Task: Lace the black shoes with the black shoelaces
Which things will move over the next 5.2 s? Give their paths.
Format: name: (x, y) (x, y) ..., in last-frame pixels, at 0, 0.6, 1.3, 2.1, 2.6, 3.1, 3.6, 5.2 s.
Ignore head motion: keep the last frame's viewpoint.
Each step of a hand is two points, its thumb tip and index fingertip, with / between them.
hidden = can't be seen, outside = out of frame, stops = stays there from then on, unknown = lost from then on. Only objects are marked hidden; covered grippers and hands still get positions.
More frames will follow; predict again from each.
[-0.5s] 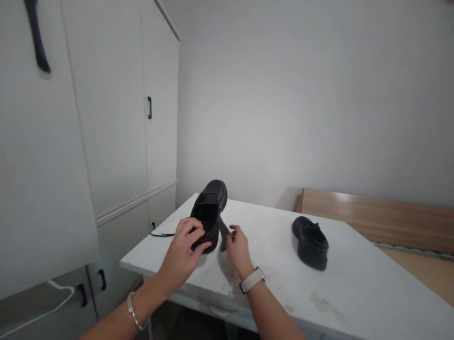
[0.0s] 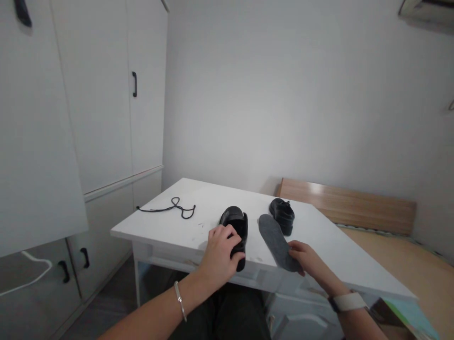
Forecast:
black shoe: (233, 233) (239, 245) (236, 218) (233, 218) (234, 218) (234, 218) (234, 219) (233, 211)
gray insole: (278, 243) (266, 226) hidden hidden hidden hidden hidden hidden
left hand: (242, 253)/(241, 252) (240, 219)/(238, 215) (234, 200)/(240, 200) (230, 205)/(240, 200) (230, 205)/(241, 201) (229, 205)/(241, 201) (230, 205)/(241, 201) (166, 208)/(167, 206)
right hand: (281, 246)/(284, 251) (270, 231)/(270, 231) unknown

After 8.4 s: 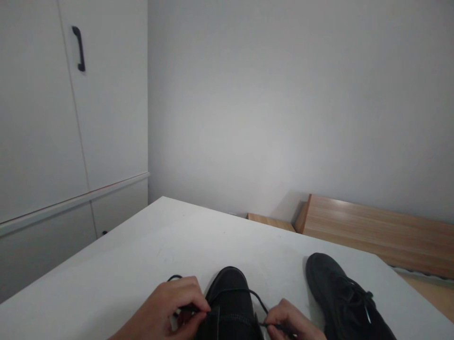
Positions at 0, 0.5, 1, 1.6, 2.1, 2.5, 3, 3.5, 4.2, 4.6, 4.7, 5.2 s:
black shoe: (231, 310) (231, 310) (235, 323) (229, 326) (229, 326) (229, 326) (229, 326) (229, 326) (232, 337) hidden hidden hidden
black shoelace: (245, 292) (244, 291) (248, 298) (253, 308) (255, 320) (254, 308) (261, 300) (299, 259) (291, 243) hidden hidden hidden
left hand: (201, 313)/(205, 323) (212, 317)/(217, 320) (230, 333)/outside (253, 264)/(255, 276) (270, 261)/(252, 245) (240, 276)/(233, 279) (229, 253)/(239, 248) (245, 269)/(241, 336) outside/(252, 300) unknown

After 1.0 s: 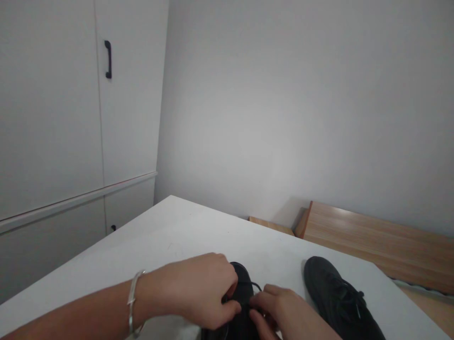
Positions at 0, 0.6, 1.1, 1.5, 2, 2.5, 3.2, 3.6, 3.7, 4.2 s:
black shoe: (240, 308) (234, 312) (234, 312) (234, 312) (234, 312) (234, 312) (236, 320) outside stops
black shoelace: (253, 285) (259, 290) (262, 293) (259, 291) (266, 282) (297, 243) (292, 228) (291, 217) hidden (254, 280)
left hand: (237, 312)/(224, 318) (259, 255)/(260, 265) (274, 250)/(259, 239) (245, 268)/(240, 270) (237, 247)/(245, 243) (254, 255)/(247, 314) (259, 328)/(254, 291) (291, 264)/(287, 249) (286, 260)/(290, 235) (237, 203)/(248, 222)

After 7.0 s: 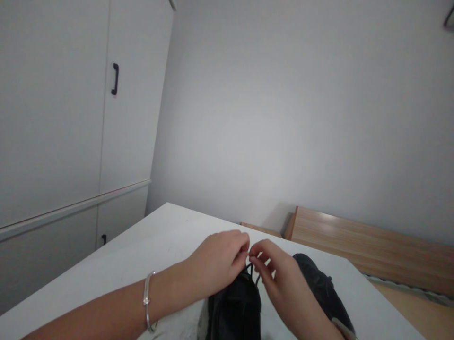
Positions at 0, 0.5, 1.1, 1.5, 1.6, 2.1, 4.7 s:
black shoe: (236, 308) (236, 308) (236, 308) (236, 308) (236, 308) (236, 308) (236, 294)
black shoelace: (251, 272) (261, 253) (260, 253) (248, 276) (247, 277) (251, 272) (241, 277)
left hand: (241, 252)/(244, 257) (273, 216)/(276, 221) (268, 229)/(268, 216) (199, 219)/(200, 219) (187, 224)/(188, 222) (221, 276)/(225, 283) (235, 291)/(230, 289)
right hand: (256, 256)/(249, 261) (270, 221)/(272, 222) (286, 226)/(285, 217) (329, 269)/(324, 264) (334, 276)/(328, 273) (266, 283)/(261, 292) unknown

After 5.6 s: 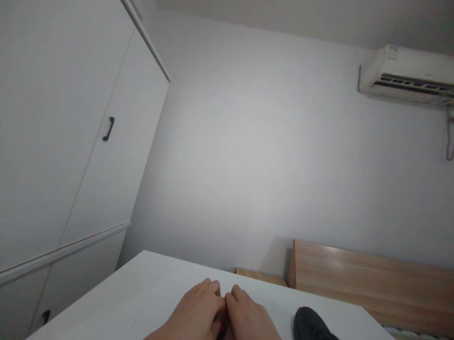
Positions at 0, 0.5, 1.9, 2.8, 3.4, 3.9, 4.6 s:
black shoe: outside (220, 334) stops
black shoelace: (237, 313) (243, 287) (231, 286) (226, 284) (219, 326) (222, 327) (222, 329)
left hand: (216, 314)/(222, 319) (242, 267)/(241, 279) (239, 263)/(238, 270) (234, 265)/(233, 268) (200, 284)/(194, 293) (199, 322)/(199, 335) (200, 324)/(203, 337)
right hand: (237, 317)/(224, 308) (248, 259)/(248, 265) (233, 255)/(232, 259) (222, 269)/(227, 279) (256, 299)/(251, 305) (244, 326)/(246, 338) (240, 336)/outside

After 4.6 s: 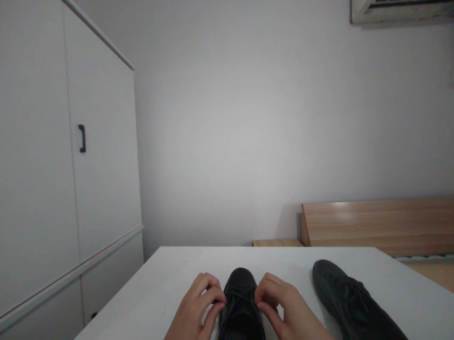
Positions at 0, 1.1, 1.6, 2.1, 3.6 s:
black shoelace: (241, 299) hidden (243, 286) (243, 280) (246, 289)
left hand: (220, 299)/(225, 310) (229, 301)/(236, 307) (251, 270)/(245, 272) (251, 278)/(251, 291) (228, 300)/(225, 298)
right hand: (259, 302)/(258, 311) (257, 304)/(243, 304) (244, 265)/(243, 269) (249, 263)/(242, 269) (267, 279)/(263, 283)

